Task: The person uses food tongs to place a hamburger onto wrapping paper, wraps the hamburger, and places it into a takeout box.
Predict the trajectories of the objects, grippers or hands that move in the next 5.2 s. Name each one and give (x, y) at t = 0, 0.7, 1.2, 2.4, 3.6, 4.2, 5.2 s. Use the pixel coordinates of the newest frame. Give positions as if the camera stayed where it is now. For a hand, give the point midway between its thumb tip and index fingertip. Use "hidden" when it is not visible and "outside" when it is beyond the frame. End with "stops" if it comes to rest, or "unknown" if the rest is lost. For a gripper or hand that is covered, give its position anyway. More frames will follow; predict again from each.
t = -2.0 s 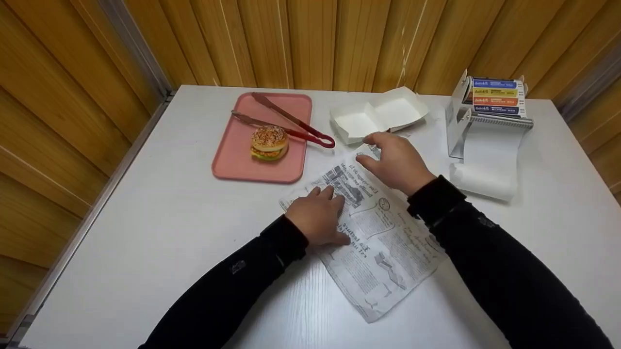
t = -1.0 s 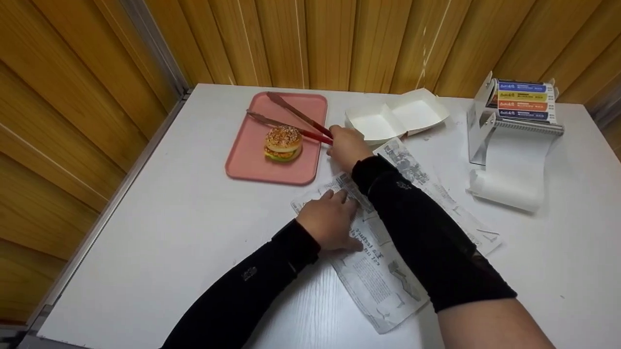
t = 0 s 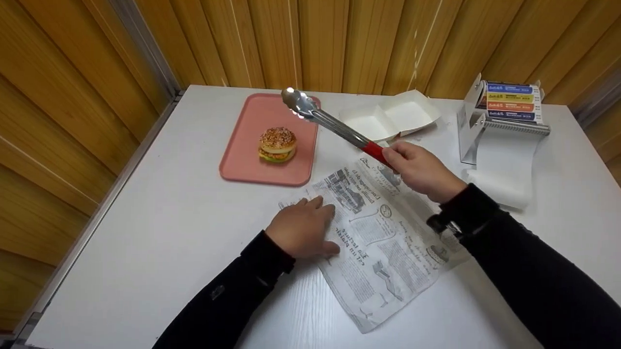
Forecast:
red-handled metal tongs: (342, 130) (330, 142) (325, 148) (329, 163) (441, 214) (443, 214) (453, 200)
sesame bun hamburger: (278, 145) (278, 145) (278, 145) (284, 143) (385, 188) stops
right hand: (386, 159) (370, 157) (357, 169) (362, 182) (485, 237) (484, 237) (490, 225)

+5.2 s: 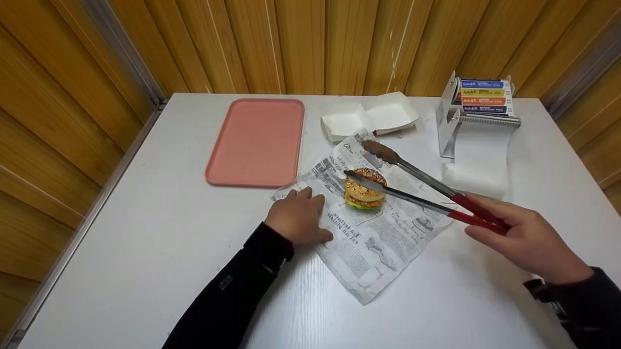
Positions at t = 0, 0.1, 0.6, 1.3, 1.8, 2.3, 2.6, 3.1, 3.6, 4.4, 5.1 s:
red-handled metal tongs: (430, 193) (427, 186) (368, 148) (335, 161) (272, 135) (258, 141) (261, 147) (267, 147) stops
left hand: (331, 227) (332, 222) (363, 196) (339, 183) (279, 157) (261, 166) (262, 165) (267, 165) (341, 193) (346, 212) (345, 213)
right hand: (468, 215) (464, 211) (393, 192) (355, 205) (379, 204) (393, 195) (395, 194) (398, 191) (412, 161) (390, 145) (380, 145)

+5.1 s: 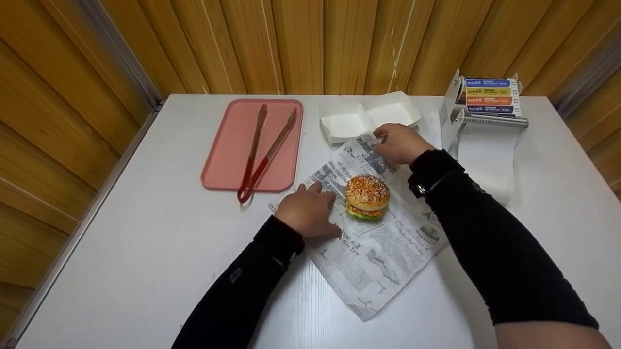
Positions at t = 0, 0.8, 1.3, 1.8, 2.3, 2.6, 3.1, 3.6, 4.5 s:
left hand: (344, 217) (344, 214) (343, 213) (342, 213) (341, 201) (374, 197) (377, 207) stops
right hand: (380, 147) (379, 162) (381, 180) (378, 202) (374, 208) (371, 204) (369, 195) (373, 193) (369, 200)

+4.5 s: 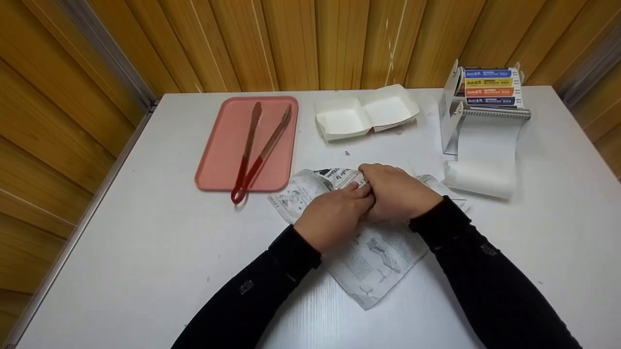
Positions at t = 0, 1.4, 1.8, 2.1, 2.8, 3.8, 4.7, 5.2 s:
newsprint-patterned wrapping paper: (370, 230) (369, 209) (371, 211) (374, 201) (369, 190) (365, 185) (360, 192) (361, 196)
left hand: (374, 207) (372, 201) (374, 204) (375, 197) (364, 203) (357, 161) (357, 191) (363, 196)
right hand: (365, 198) (386, 261) (399, 234) (396, 218) (393, 191) (381, 182) (368, 190) (365, 200)

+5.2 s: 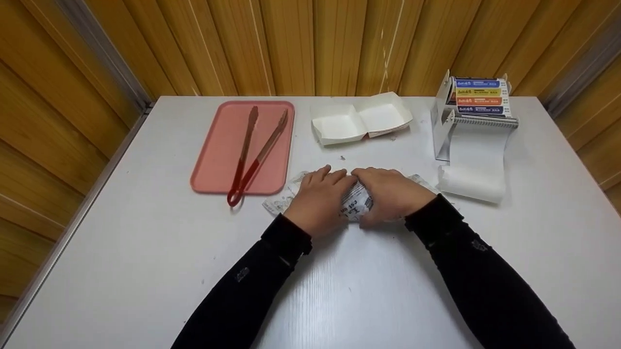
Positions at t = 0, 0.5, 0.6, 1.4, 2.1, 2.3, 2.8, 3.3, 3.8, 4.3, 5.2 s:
newsprint-patterned wrapping paper: (356, 200) (358, 206) (361, 206) (371, 208) (357, 208) (355, 207) (343, 208) (339, 207) stops
left hand: (358, 200) (366, 208) (364, 210) (368, 214) (356, 212) (356, 213) (318, 208) (297, 202) (320, 187) (309, 187) (293, 200)
right hand: (361, 204) (358, 206) (364, 205) (380, 209) (359, 210) (355, 212) (356, 210) (350, 212) (348, 205) stops

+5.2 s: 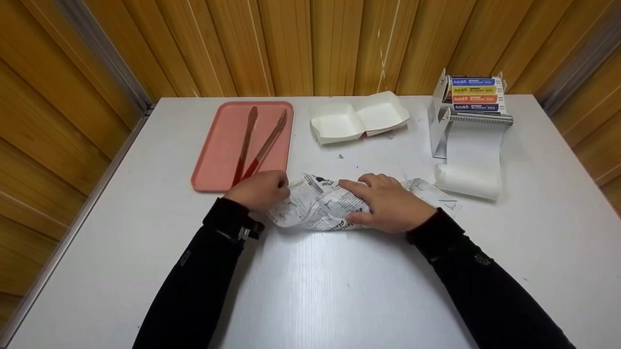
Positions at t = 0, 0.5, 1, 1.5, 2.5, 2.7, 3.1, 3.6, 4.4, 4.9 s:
newsprint-patterned wrapping paper: (333, 205) (331, 202) (338, 201) (339, 201) (361, 197) (359, 199) (359, 199) (353, 204) stops
left hand: (292, 198) (294, 196) (323, 185) (332, 177) (356, 181) (356, 180) (353, 186) (343, 184) (357, 201) (360, 204)
right hand: (346, 204) (346, 203) (345, 203) (346, 202) (365, 206) (361, 205) (355, 202) (350, 209) (353, 209) (362, 204)

